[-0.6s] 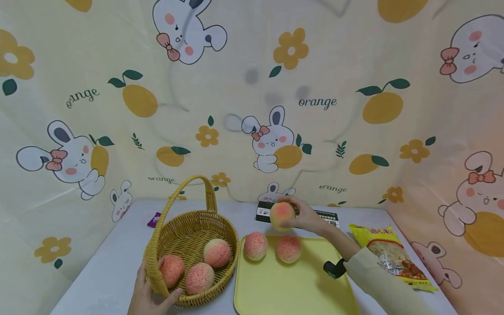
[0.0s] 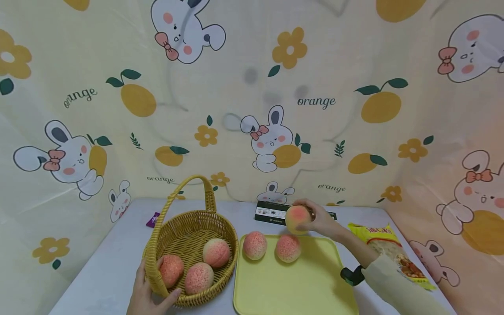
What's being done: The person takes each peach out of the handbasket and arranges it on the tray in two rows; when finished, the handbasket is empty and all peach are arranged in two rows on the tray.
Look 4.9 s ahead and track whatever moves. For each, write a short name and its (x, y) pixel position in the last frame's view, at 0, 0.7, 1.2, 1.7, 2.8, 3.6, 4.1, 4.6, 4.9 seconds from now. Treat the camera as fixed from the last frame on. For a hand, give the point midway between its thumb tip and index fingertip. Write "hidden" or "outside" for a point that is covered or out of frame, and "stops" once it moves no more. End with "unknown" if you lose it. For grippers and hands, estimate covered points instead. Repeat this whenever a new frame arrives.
yellow-pink peach: (298, 220) (314, 226) (319, 232) (324, 239) (323, 249) stops
right hand: (298, 215) (315, 221) (320, 225) (324, 233) (324, 243) (325, 245) (325, 244) (319, 231) (313, 227)

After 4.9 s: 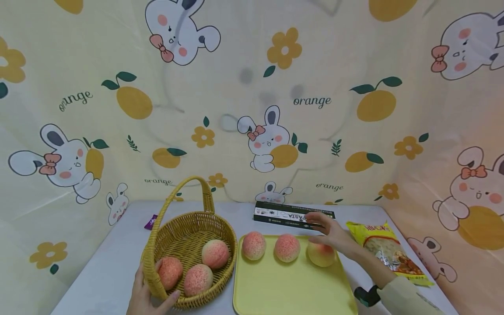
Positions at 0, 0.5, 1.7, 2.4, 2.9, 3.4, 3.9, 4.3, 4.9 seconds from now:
pink speckled peach: (215, 254) (215, 254) (215, 254) (215, 254) (211, 253) (206, 251) stops
right hand: (311, 226) (292, 223) (239, 233) (221, 247) (213, 250) (205, 250) (203, 253) stops

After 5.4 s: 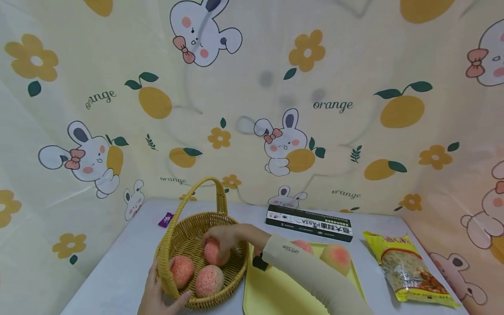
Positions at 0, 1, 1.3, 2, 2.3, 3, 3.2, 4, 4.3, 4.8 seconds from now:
pink speckled peach: (217, 251) (227, 241) (236, 242) (264, 241) (272, 241) (281, 252) (282, 255) (281, 269) (278, 277) (273, 286)
right hand: (215, 254) (226, 241) (234, 241) (261, 239) (270, 239) (279, 250) (280, 254) (278, 266) (276, 275) (271, 284)

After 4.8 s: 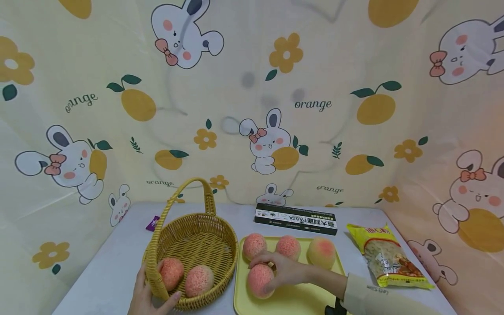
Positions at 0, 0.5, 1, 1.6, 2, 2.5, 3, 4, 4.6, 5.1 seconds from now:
right hand: (260, 279) (257, 281) (254, 282) (256, 278) (259, 265) (249, 255) (227, 249) (199, 250) (197, 265) (195, 271)

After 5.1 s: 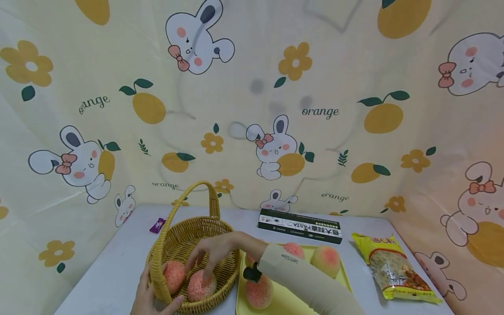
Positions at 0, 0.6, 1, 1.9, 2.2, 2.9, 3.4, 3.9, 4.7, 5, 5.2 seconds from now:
pink and cream speckled peach: (202, 285) (201, 285) (202, 285) (202, 286) (202, 286) (201, 285) (205, 274) (221, 261) (246, 252) (253, 255) (257, 254)
right hand: (199, 274) (200, 280) (202, 282) (200, 287) (200, 287) (199, 284) (204, 268) (220, 255) (246, 246) (253, 248) (258, 247)

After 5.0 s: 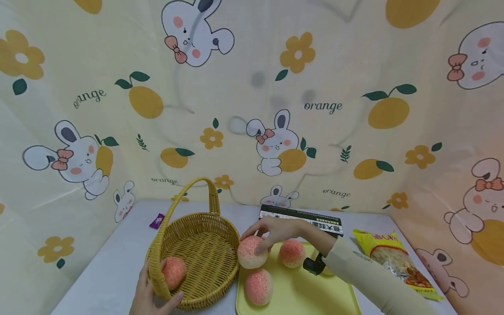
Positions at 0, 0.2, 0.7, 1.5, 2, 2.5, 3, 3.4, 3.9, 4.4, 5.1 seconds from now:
pink and cream speckled peach: (253, 252) (257, 251) (274, 256) (292, 267) (299, 277) (297, 287) (297, 290) stops
right hand: (253, 246) (258, 245) (273, 248) (292, 260) (298, 269) (298, 279) (298, 281) (298, 283) (300, 284) (300, 284) (297, 252)

